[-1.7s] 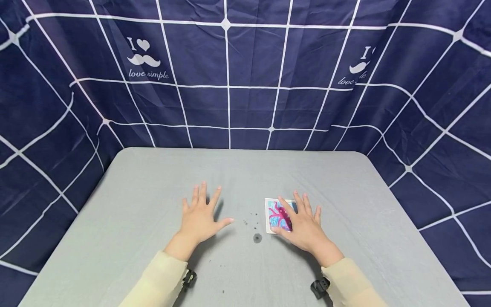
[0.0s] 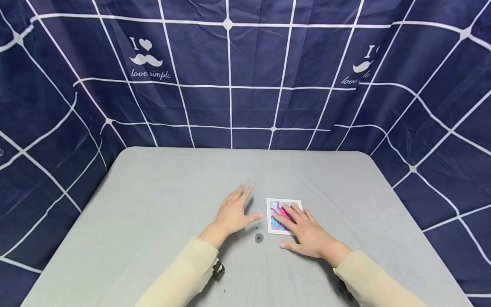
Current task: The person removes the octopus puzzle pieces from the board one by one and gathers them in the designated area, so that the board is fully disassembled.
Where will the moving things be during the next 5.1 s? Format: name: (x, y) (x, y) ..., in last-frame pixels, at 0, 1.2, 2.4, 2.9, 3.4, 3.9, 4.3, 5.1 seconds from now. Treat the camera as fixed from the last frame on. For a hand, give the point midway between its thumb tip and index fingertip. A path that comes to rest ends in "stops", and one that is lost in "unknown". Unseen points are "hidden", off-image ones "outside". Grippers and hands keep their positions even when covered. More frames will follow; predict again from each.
left hand: (264, 200) (275, 201) (280, 204) (280, 206) (280, 205) stops

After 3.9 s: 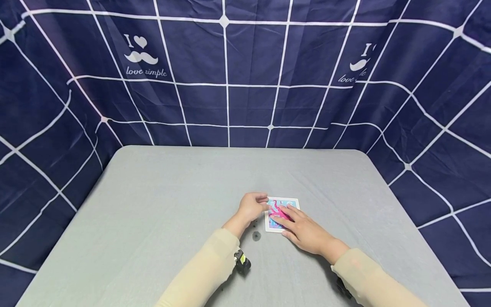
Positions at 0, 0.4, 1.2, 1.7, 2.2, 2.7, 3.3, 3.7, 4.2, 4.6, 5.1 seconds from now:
light blue and pink puzzle piece: (272, 204) (272, 204) (272, 204) (272, 204) (271, 204) (264, 201) (251, 197) (239, 196) (226, 196) (221, 196) (218, 197)
left hand: (276, 202) (276, 200) (276, 201) (277, 202) (276, 203) (269, 199) (255, 195) (244, 194) (230, 194) (224, 194) (222, 196)

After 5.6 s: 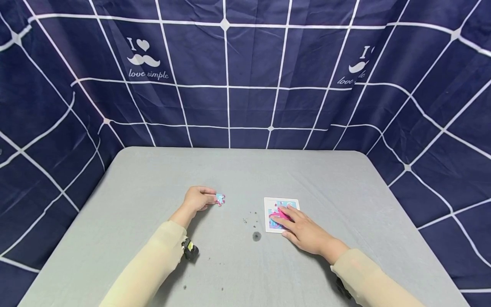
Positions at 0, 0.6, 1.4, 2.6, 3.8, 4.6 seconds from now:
left hand: (222, 197) (228, 195) (248, 199) (277, 203) (281, 202) (282, 200)

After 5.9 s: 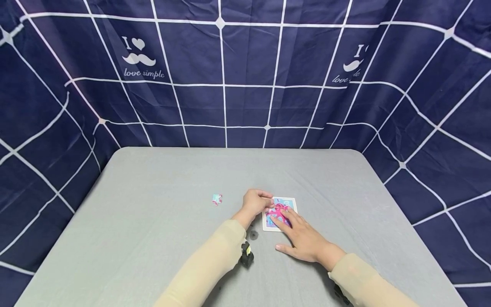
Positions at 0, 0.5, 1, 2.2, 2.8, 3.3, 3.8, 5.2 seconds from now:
light blue and pink puzzle piece: (278, 204) (272, 202) (260, 202) (241, 195) stops
left hand: (281, 201) (274, 201) (262, 199) (241, 195) (240, 195) (238, 194) (241, 192) (269, 197)

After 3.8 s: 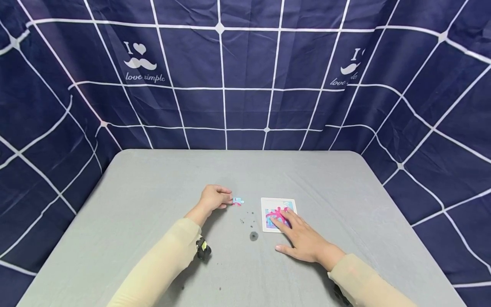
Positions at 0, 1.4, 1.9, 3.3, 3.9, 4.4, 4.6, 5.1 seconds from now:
left hand: (239, 196) (266, 202) (277, 202) (290, 202) (291, 202) stops

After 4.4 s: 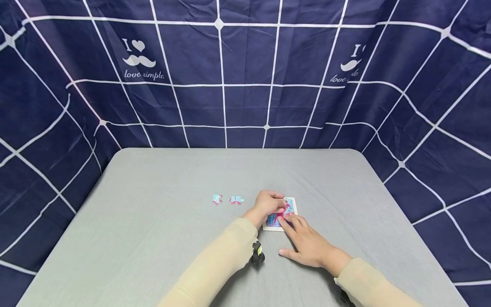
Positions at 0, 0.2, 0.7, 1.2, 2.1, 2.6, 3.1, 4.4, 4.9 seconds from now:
light blue and pink puzzle piece: (289, 204) (289, 204) (289, 204) (289, 204) (275, 202) (262, 200) (256, 201) (251, 202) (252, 202)
left hand: (293, 201) (293, 202) (293, 204) (293, 203) (279, 201) (267, 198) (261, 201) (253, 203) (256, 202)

